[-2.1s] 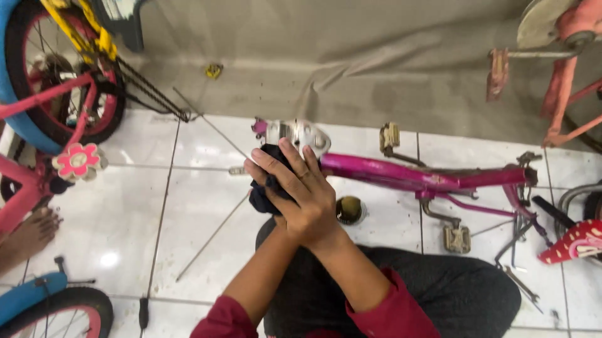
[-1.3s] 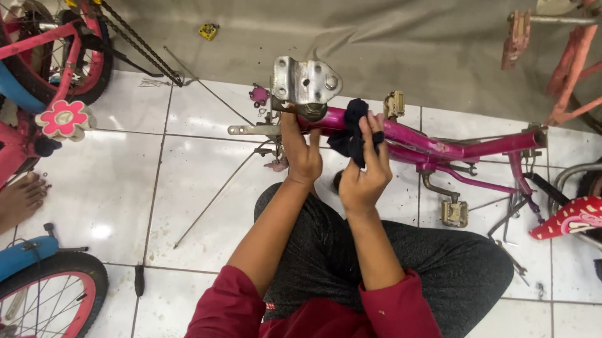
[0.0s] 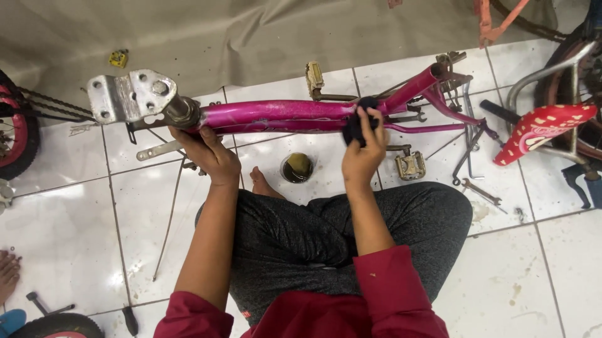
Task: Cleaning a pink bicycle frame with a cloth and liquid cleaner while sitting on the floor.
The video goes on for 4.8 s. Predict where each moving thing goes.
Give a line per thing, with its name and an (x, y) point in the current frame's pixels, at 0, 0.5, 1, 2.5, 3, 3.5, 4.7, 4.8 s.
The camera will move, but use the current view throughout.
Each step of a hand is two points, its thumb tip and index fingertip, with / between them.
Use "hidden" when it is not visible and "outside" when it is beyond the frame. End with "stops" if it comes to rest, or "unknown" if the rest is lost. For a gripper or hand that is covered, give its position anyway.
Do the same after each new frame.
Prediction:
dark navy cloth: (361, 122) (365, 122) (327, 130) (199, 150) (162, 141) (169, 151) (241, 168) (230, 168)
magenta-pink bicycle frame: (315, 114) (315, 113) (319, 112) (326, 108) (329, 108) (336, 109) (330, 106) (330, 109)
left hand: (202, 127)/(167, 110) (197, 124)/(165, 107) (222, 119)/(201, 100) (162, 134)/(174, 155) (163, 135)/(173, 158) (166, 135)/(178, 157) (156, 130)/(166, 154) (156, 129)/(165, 153)
right hand: (352, 137)/(353, 106) (360, 137)/(359, 108) (329, 131)/(331, 108) (207, 165)/(187, 140) (171, 162)/(151, 144) (179, 156)/(159, 143) (250, 172)/(230, 156) (243, 169)/(223, 151)

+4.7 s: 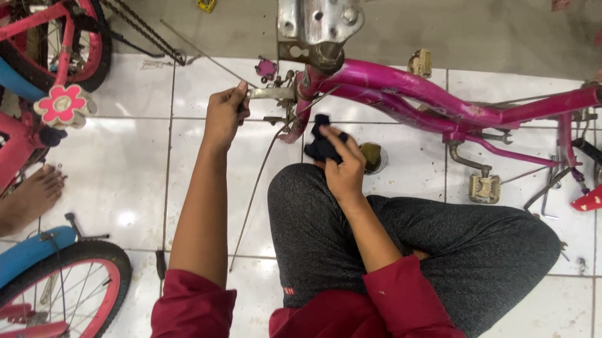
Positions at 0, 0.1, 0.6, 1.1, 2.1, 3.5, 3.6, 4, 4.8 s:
dark navy cloth: (323, 142) (313, 139) (384, 154) (549, 161) (534, 141) (486, 115) (483, 125) (459, 128) (429, 103)
magenta-pink bicycle frame: (435, 100) (434, 102) (428, 97) (432, 114) (444, 111) (439, 100) (431, 105) (418, 104) (415, 101)
left hand: (246, 80)/(247, 108) (245, 79)/(247, 107) (239, 82)/(241, 106) (241, 95)/(231, 79) (337, 93)/(327, 67) (337, 81)/(330, 60) (335, 78)/(328, 53) (314, 82)/(312, 54) (330, 100)/(311, 89)
right hand: (328, 148)/(317, 126) (323, 144)/(315, 118) (385, 157)/(396, 141) (545, 136)/outside (529, 114)/(569, 108) (471, 118)/(490, 97) (483, 115)/(497, 99) (465, 112)/(470, 97) (448, 84)/(446, 76)

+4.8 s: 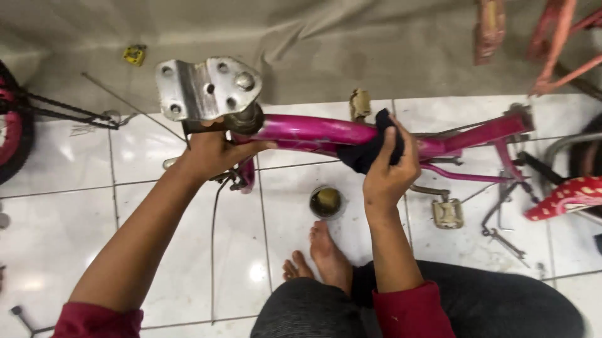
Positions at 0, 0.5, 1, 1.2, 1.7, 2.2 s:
dark navy cloth: (373, 146) (319, 127) (377, 140) (354, 151) (377, 151) (377, 151)
magenta-pink bicycle frame: (362, 138) (376, 147) (379, 148) (380, 150) (376, 142) (375, 143)
left hand: (273, 147)/(252, 135) (276, 158)/(253, 148) (281, 151)/(258, 150) (279, 150)/(260, 145) (269, 144)/(255, 141) (263, 146)/(252, 137)
right hand: (388, 127)/(386, 117) (309, 140)/(311, 123) (362, 144)/(367, 125) (342, 148)/(351, 126) (357, 146)/(383, 112) (381, 146)/(385, 120)

